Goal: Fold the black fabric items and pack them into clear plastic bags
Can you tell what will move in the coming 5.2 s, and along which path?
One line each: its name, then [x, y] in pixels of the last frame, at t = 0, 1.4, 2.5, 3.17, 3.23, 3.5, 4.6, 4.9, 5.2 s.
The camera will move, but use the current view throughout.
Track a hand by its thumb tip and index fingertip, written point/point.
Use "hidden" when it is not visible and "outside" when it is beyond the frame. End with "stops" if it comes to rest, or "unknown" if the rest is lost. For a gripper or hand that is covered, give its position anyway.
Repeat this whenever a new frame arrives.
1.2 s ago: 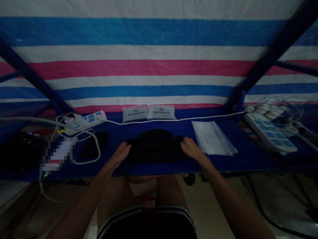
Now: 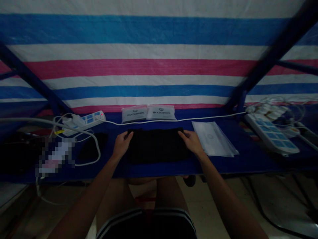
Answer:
left hand: [135, 132]/[133, 138] [130, 133]/[128, 134] [135, 141]/[134, 132] [152, 143]/[154, 136] [153, 144]/[154, 135] [152, 147]/[152, 135] [151, 148]/[150, 135] [148, 148]/[147, 136] [149, 148]/[148, 136]
right hand: [177, 131]/[181, 139] [174, 139]/[174, 126] [171, 140]/[171, 128] [171, 140]/[171, 130] [171, 140]/[172, 130] [171, 139]/[173, 129] [158, 142]/[163, 129] [158, 142]/[163, 129] [164, 143]/[168, 130]

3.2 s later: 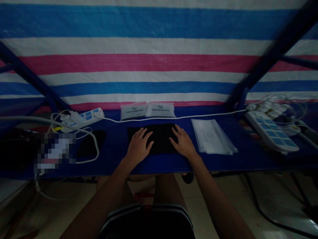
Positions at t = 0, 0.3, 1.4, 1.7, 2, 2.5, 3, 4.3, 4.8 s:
black fabric balaclava: [155, 139] [155, 140] [152, 141] [152, 141] [153, 141] [153, 141] [150, 142] [153, 145] [154, 148]
left hand: [152, 142]/[153, 133] [151, 144]/[151, 133] [150, 146]/[149, 133] [147, 146]/[146, 133] [148, 146]/[146, 133] [143, 151]/[142, 137] [141, 157]/[138, 142] [159, 159]/[157, 145] [145, 178]/[149, 153]
right hand: [170, 138]/[171, 127] [171, 137]/[173, 127] [157, 140]/[162, 127] [157, 140]/[163, 127] [163, 140]/[167, 127] [166, 141]/[169, 128] [173, 139]/[175, 128] [169, 149]/[165, 142] [166, 170]/[160, 150]

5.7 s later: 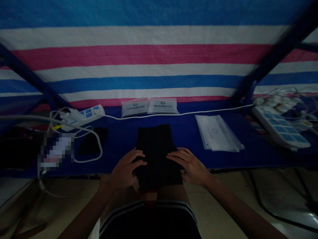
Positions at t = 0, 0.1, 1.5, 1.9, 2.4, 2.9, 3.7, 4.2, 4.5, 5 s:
black fabric balaclava: [157, 156] [157, 157] [158, 141] [158, 143] stops
left hand: [132, 172]/[146, 165] [132, 172]/[146, 165] [146, 141]/[143, 142] [145, 142]/[140, 138] [142, 143]/[145, 135] [144, 142]/[145, 135] [154, 148]/[158, 140] [153, 148]/[156, 133] [153, 149]/[157, 138] [152, 148]/[155, 140]
right hand: [182, 169]/[165, 158] [182, 169]/[166, 158] [171, 140]/[174, 145] [173, 140]/[175, 135] [175, 142]/[168, 138] [174, 141]/[170, 138] [170, 143]/[168, 134] [171, 143]/[171, 130] [170, 144]/[168, 129] [171, 144]/[168, 135]

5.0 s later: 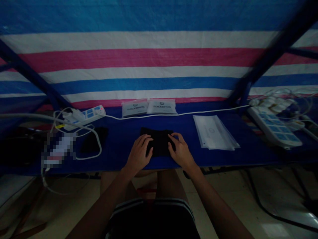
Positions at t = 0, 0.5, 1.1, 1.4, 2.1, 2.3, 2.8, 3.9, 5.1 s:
left hand: [151, 147]/[154, 139] [152, 147]/[157, 137] [152, 146]/[150, 133] [152, 146]/[148, 132] [152, 147]/[151, 134] [152, 147]/[150, 134] [151, 147]/[150, 134] [168, 170]/[167, 155] [152, 140]/[150, 138]
right hand: [169, 143]/[167, 134] [162, 145]/[162, 132] [158, 143]/[166, 129] [168, 141]/[173, 129] [154, 141]/[156, 129] [155, 141]/[158, 129] [171, 138]/[174, 127] [180, 134]/[179, 130] [165, 152]/[166, 140]

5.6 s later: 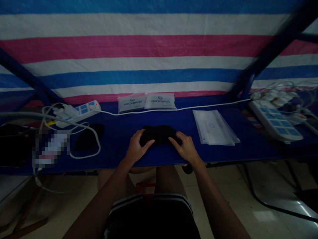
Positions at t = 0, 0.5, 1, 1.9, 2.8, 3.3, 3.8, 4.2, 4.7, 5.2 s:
left hand: [153, 139]/[148, 132] [150, 136]/[146, 132] [151, 137]/[145, 127] [146, 135]/[150, 133] [158, 144]/[163, 134] [158, 144]/[162, 135] [157, 145]/[162, 135] [156, 145]/[161, 136] [153, 146]/[159, 136] [150, 143]/[152, 132]
right hand: [169, 137]/[170, 141] [170, 135]/[175, 142] [171, 134]/[173, 138] [171, 137]/[167, 135] [173, 136]/[172, 129] [161, 138]/[161, 125] [164, 141]/[167, 127] [167, 141]/[171, 126] [197, 135]/[196, 128] [219, 135]/[226, 132]

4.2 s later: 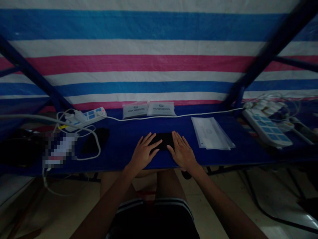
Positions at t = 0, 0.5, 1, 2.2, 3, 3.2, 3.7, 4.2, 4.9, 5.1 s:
black fabric balaclava: [162, 141] [161, 141] [161, 141] [165, 141] [166, 141] [166, 141] [168, 143] [170, 148] [165, 149] [163, 148]
clear plastic zip bag: [208, 133] [208, 133] [208, 133] [201, 123] [137, 148] [135, 148] [135, 147] [136, 144] [138, 144] [139, 144]
left hand: [158, 149]/[162, 141] [155, 150]/[160, 140] [152, 147]/[154, 137] [153, 147]/[155, 137] [146, 149]/[144, 137] [144, 150]/[145, 142] [146, 150]/[146, 140] [148, 145]/[148, 135] [150, 147]/[152, 138] [148, 147]/[152, 138]
right hand: [167, 145]/[172, 132] [195, 139]/[194, 133] [216, 140]/[223, 138] [209, 130]/[206, 130] [144, 164]/[141, 167] [147, 163]/[144, 163] [160, 150]/[158, 139] [167, 150]/[162, 141] [162, 157]/[157, 144] [162, 156]/[157, 143]

